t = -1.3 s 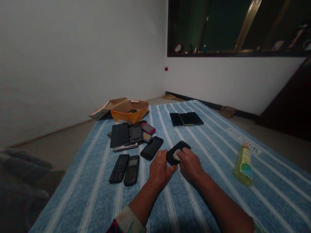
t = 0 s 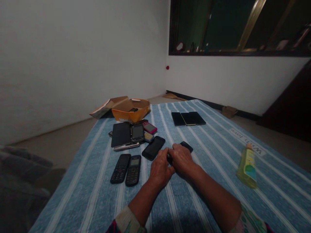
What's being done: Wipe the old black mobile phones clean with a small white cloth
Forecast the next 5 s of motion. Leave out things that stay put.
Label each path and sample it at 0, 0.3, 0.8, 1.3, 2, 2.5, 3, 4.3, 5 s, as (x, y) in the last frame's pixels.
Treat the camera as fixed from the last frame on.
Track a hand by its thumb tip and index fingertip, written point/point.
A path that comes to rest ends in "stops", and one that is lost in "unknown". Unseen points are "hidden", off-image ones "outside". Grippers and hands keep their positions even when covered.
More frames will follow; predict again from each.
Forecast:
right hand: (171, 154)/(170, 155) (178, 148)/(176, 150) (181, 144)/(179, 145) (171, 152)/(171, 153) (168, 154)/(168, 155) (172, 151)/(172, 152) (171, 150)/(171, 152) (181, 146)/(180, 147) (192, 143)/(191, 143)

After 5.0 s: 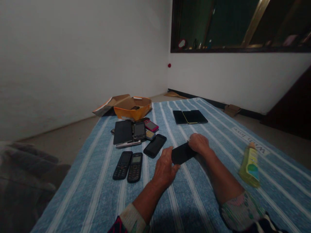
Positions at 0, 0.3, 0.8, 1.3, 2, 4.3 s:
black smartphone: (184, 153) (183, 152) (182, 153) (183, 152) (178, 157) (181, 150)
right hand: (193, 141)/(192, 141) (193, 142)/(193, 142) (185, 140)/(183, 142) (191, 140)/(189, 141) (176, 145)/(177, 147) (196, 149)/(196, 151)

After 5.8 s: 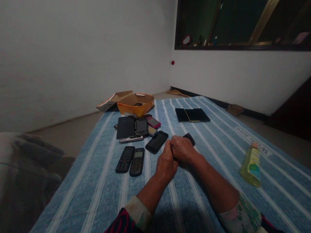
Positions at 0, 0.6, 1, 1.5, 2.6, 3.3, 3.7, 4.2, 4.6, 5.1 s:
black smartphone: (185, 143) (183, 142) (182, 142) (182, 146) (182, 144) (181, 146) stops
small white cloth: hidden hidden hidden (173, 147) (172, 148) (175, 146) (187, 140) (181, 143) (187, 145) (178, 152)
left hand: (176, 158)/(171, 139) (174, 158)/(167, 140) (172, 157)/(167, 140) (174, 157)/(168, 140) (174, 156)/(173, 149) stops
right hand: (171, 145)/(171, 147) (170, 150)/(168, 151) (168, 151)/(167, 151) (177, 147)/(171, 150) (174, 151)/(172, 151) (177, 149)/(175, 150) (189, 141)/(187, 144) (183, 147)/(181, 148) (190, 149)/(186, 150) (181, 159)/(178, 161)

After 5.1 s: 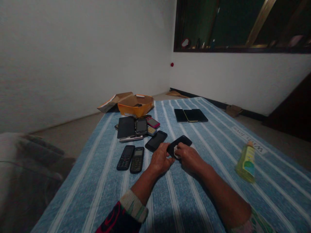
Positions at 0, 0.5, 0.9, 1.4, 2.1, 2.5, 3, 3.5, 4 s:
black smartphone: (179, 145) (180, 144) (178, 145) (180, 139) (178, 141) (178, 141) (178, 139) (175, 138) (175, 138)
small white cloth: (176, 151) (174, 154) (185, 143) (175, 143) (179, 138) (183, 134) (185, 137) (174, 135) (172, 138)
left hand: (172, 159)/(172, 147) (174, 158)/(172, 148) (176, 157)/(173, 149) (172, 148)/(173, 151) (171, 146)/(172, 152) (170, 145)/(171, 151) (170, 144)/(171, 151) (169, 143)/(171, 152) (169, 149)/(172, 151)
right hand: (179, 157)/(176, 159) (176, 158)/(171, 161) (187, 147)/(180, 145) (177, 148)/(171, 147) (181, 143)/(174, 138) (185, 138)/(178, 133) (184, 135)/(181, 132) (176, 139)/(170, 137) (173, 143)/(167, 141)

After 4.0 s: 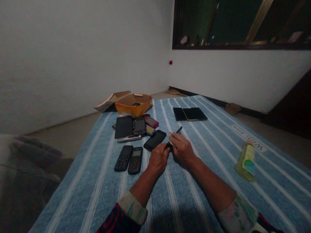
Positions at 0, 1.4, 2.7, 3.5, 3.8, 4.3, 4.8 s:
black smartphone: (174, 137) (178, 132) (172, 134) (167, 135) (170, 141) (172, 147) (176, 147)
small white cloth: (171, 138) (183, 129) (176, 129) (175, 133) (174, 137) (171, 142) (169, 144)
left hand: (168, 149)/(171, 150) (176, 135)/(177, 135) (173, 135)/(175, 138) (168, 137)/(167, 139) (171, 145)/(172, 145) (166, 154)/(162, 157) (166, 156)/(166, 142)
right hand: (172, 143)/(166, 141) (184, 131)/(178, 125) (177, 137)/(171, 130) (177, 137)/(170, 131) (174, 142)/(170, 141) (174, 147)/(168, 146) (170, 149)/(166, 147)

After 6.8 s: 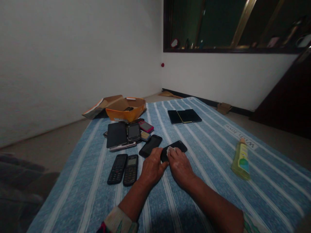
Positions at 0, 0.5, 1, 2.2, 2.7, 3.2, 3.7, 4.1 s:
small white cloth: (170, 151) (180, 147) (175, 149) (164, 155) (171, 144) (174, 146) (177, 148) (179, 149)
right hand: (171, 160)/(166, 153) (182, 153)/(178, 145) (177, 156)/(172, 148) (166, 163)/(162, 160) (172, 151)/(169, 149) (177, 147)/(175, 146) (183, 148)/(181, 147) (176, 158)/(175, 156)

